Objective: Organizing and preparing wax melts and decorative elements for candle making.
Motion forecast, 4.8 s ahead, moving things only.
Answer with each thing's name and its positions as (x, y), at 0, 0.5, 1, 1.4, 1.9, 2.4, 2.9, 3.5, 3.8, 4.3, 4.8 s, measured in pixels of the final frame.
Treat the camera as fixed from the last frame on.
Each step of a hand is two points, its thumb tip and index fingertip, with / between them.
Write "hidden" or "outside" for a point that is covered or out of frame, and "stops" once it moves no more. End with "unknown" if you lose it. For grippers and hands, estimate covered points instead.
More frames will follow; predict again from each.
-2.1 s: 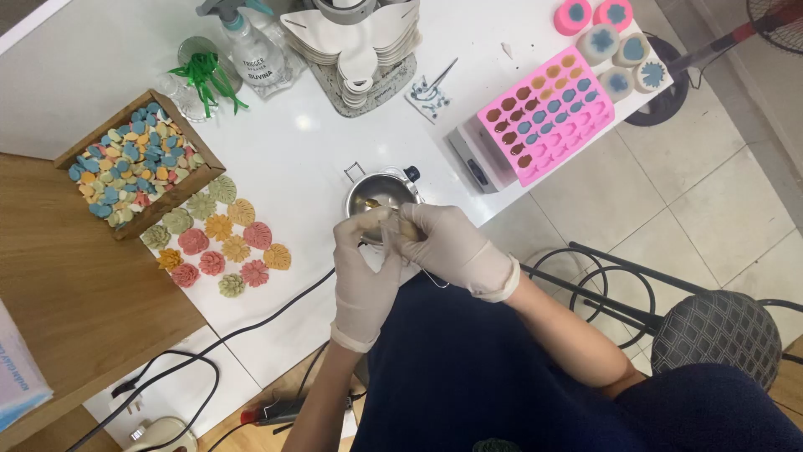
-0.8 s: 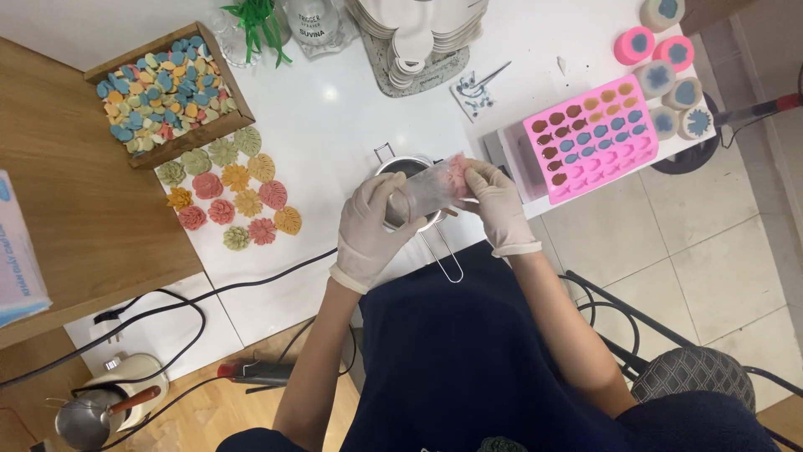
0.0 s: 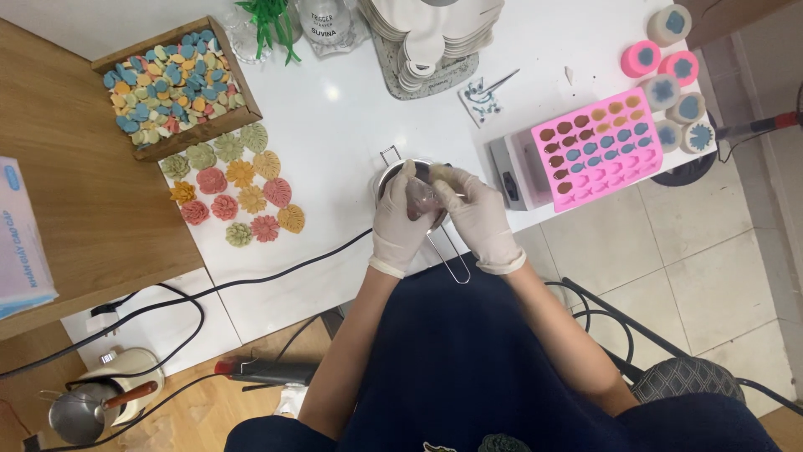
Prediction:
clear plastic zip bag: (424, 197) (419, 194) (415, 197) (416, 196) (406, 197) (411, 193) (407, 196) (407, 198) (415, 196) (416, 185) (412, 188)
pink wax pieces: (423, 205) (419, 208) (415, 211) (416, 207) (400, 201) (407, 199) (402, 200) (396, 196) (408, 208) stops
left hand: (438, 206)/(408, 159) (431, 203)/(408, 165) (406, 194)/(406, 175) (403, 194)/(406, 162) (417, 215)/(398, 165) (420, 201)/(412, 175) (415, 211)/(405, 170) (416, 204)/(404, 167) (410, 205)/(400, 194) (414, 200)/(410, 184) (406, 185)/(397, 185)
right hand: (437, 186)/(439, 170) (425, 201)/(424, 190) (415, 194)/(424, 192) (419, 188)/(413, 174) (414, 185)/(423, 184) (414, 184)/(425, 187) (421, 184)/(423, 186) (406, 195)/(414, 201) (418, 195)/(416, 178) (436, 180)/(433, 170) (421, 194)/(431, 145)

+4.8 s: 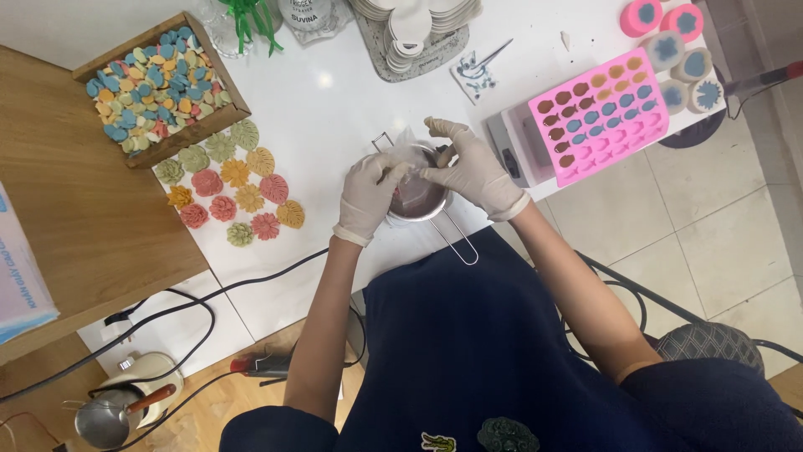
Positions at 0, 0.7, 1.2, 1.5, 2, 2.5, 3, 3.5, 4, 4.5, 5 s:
clear plastic zip bag: (412, 171) (389, 156) (407, 164) (428, 181) (466, 271) (535, 304) (708, 305) (800, 238) outside (724, 61) (728, 60)
pink wax pieces: (404, 195) (431, 185) stops
left hand: (406, 168)/(396, 169) (370, 147)/(379, 146) (381, 168)/(372, 170) (407, 192)/(407, 196) (469, 248)/(466, 235) (546, 266)/(547, 259) (729, 266)/(714, 262) outside outside (724, 59)/(716, 51) (743, 44)/(729, 39)
right hand: (421, 175)/(428, 124) (421, 171)/(420, 163) (445, 143)/(441, 150) (457, 153)/(462, 158) (475, 234)/(484, 228) (541, 276)/(543, 267) (714, 272)/(718, 274) outside outside (707, 57)/(709, 48) (687, 59)/(687, 49)

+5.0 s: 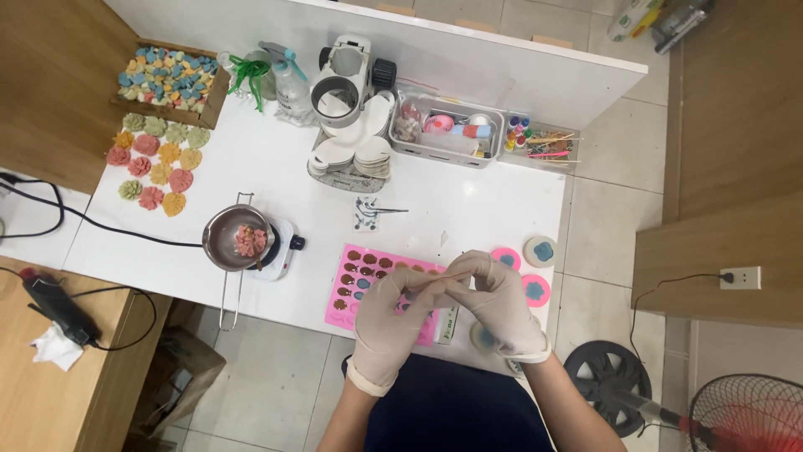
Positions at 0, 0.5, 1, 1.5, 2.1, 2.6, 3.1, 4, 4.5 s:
clear plastic zip bag: (442, 301) (462, 313) (473, 316) (473, 322) (458, 229) (417, 151) (422, 143) stops
metal tweezers: (386, 211) (386, 211) (386, 211) (386, 211) (386, 211) (386, 211) (386, 211) (417, 221) (469, 232)
white tissue with blue wax stains: (366, 213) (366, 213) (366, 213) (366, 213) (366, 213) (366, 213) (366, 213) (394, 219) (438, 230)
left hand: (438, 290)/(436, 282) (458, 298)/(443, 287) (459, 301)/(450, 292) (474, 303)/(458, 304) (398, 306)/(378, 285) (312, 427)/(293, 419) (326, 399)/(304, 392) (333, 357)/(315, 346) (414, 202)/(434, 220)
right hand: (445, 289)/(445, 280) (466, 288)/(451, 284) (478, 284)/(465, 286) (482, 283)/(472, 284) (482, 232)/(473, 225) (425, 149)/(426, 146) (401, 185)/(401, 162) (429, 231)/(429, 224) (479, 240)/(478, 228)

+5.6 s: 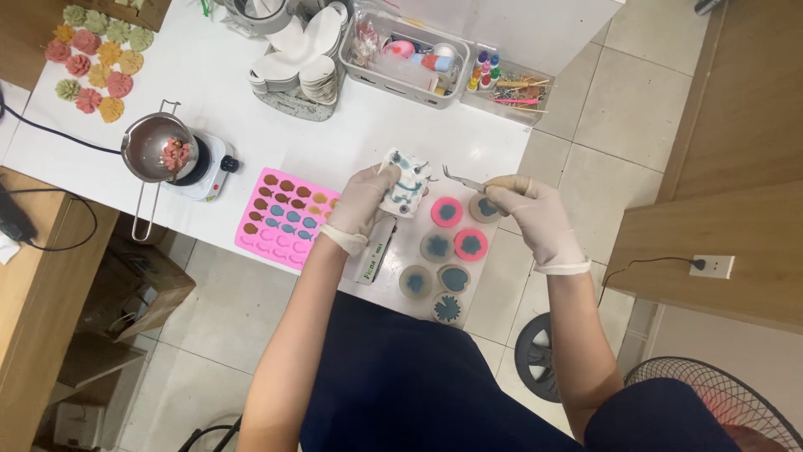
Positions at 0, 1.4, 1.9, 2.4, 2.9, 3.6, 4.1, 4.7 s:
metal tweezers: (469, 183) (491, 170) (529, 123) (527, 108) hidden hidden hidden hidden
white tissue with blue wax stains: (405, 182) (432, 177) (432, 177) (432, 177) (432, 177) (432, 177) (432, 177) (431, 189)
left hand: (397, 169)/(409, 168) (476, 189)/(481, 164) (437, 192)/(449, 192) (431, 206)/(440, 205) (442, 215)/(451, 239) (411, 230)/(427, 263) (349, 244)/(377, 256) (368, 259)/(394, 271)
right hand: (494, 191)/(489, 187) (505, 186)/(494, 188) (536, 131)/(537, 129) (504, 139)/(499, 131) (458, 230)/(459, 216) (459, 234)/(455, 230) (473, 185)/(470, 178) (430, 183)/(436, 178)

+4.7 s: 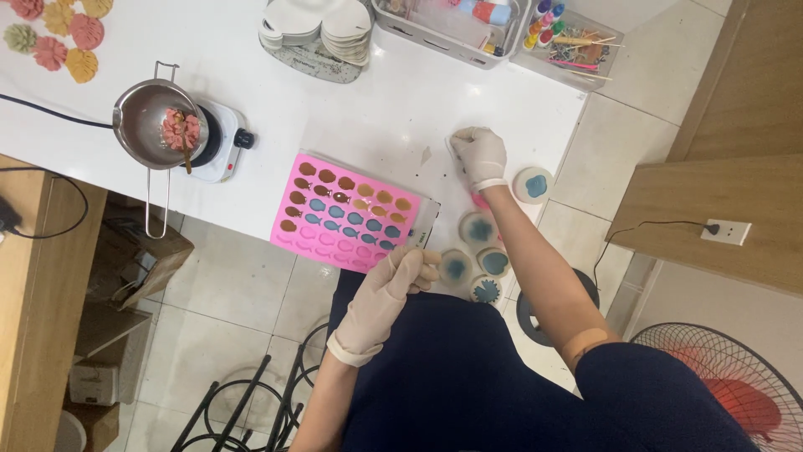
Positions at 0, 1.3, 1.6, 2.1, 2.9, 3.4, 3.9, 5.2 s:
white tissue with blue wax stains: (455, 149) (477, 246) (477, 242) (448, 232) (338, 216) (356, 188) (371, 182) (366, 210)
small round metal wick tab: hidden (456, 255) (449, 260) (430, 256) (343, 251) (370, 221) (382, 215) (425, 206)
small round metal wick tab: hidden (495, 262) (491, 267) (469, 253) (369, 229) (391, 193) (403, 188) (399, 170)
small round metal wick tab: hidden (472, 189) (497, 190) (526, 186) (478, 141) (459, 123) (469, 166) hidden
left hand: (412, 254)/(436, 260) (457, 194)/(480, 199) (447, 198)/(471, 205) (427, 197)/(442, 187) (305, 206)/(311, 183) (324, 180)/(342, 156) (343, 173)/(366, 146) (410, 222)/(369, 185)
right hand: (452, 141)/(458, 135) (480, 179)/(480, 185) (514, 172)/(497, 174) (543, 172)/(525, 177) (413, 126)/(425, 120) (460, 114)/(456, 120) (481, 153)/(466, 145) (423, 225)/(430, 191)

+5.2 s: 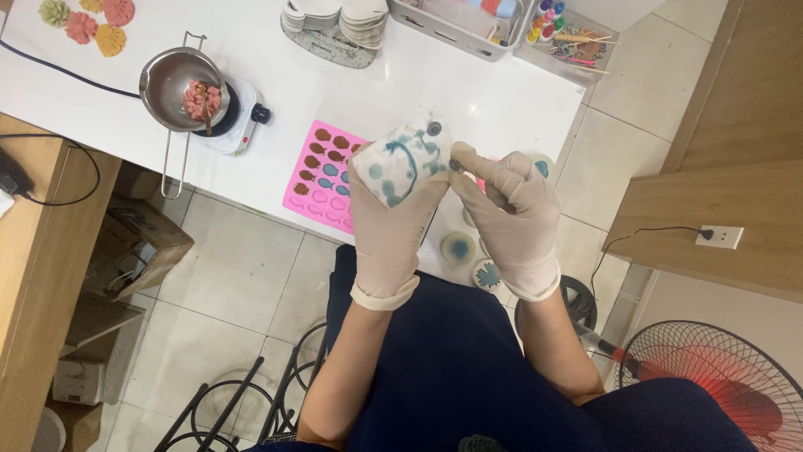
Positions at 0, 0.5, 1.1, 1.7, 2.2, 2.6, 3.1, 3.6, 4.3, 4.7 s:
white tissue with blue wax stains: (405, 158) (411, 163) (413, 170) (414, 176) (418, 191) (405, 202) (418, 207) (420, 205) (449, 172) (424, 189)
small round metal wick tab: (455, 164) (474, 166) (496, 167) hidden hidden hidden hidden hidden hidden hidden
small round metal wick tab: (434, 128) (438, 135) (427, 137) (439, 154) (546, 98) (592, 75) hidden hidden hidden hidden
left hand: (442, 177)/(403, 143) (446, 185)/(405, 137) (420, 170)/(407, 142) (424, 170)/(414, 165) (415, 176)/(414, 173) (394, 186)/(389, 176) (407, 192)/(404, 193) (403, 190)/(404, 176) (431, 180)/(432, 156) (424, 192)/(424, 168)
right hand: (452, 184)/(462, 149) (481, 161)/(468, 155) (513, 152)/(487, 157) (440, 174)/(448, 144) (498, 139)/(487, 146) (603, 65)/(599, 63) (635, 22)/(593, 30) (623, 26)/(590, 28) (461, 188)/(473, 161) (448, 195)/(452, 175)

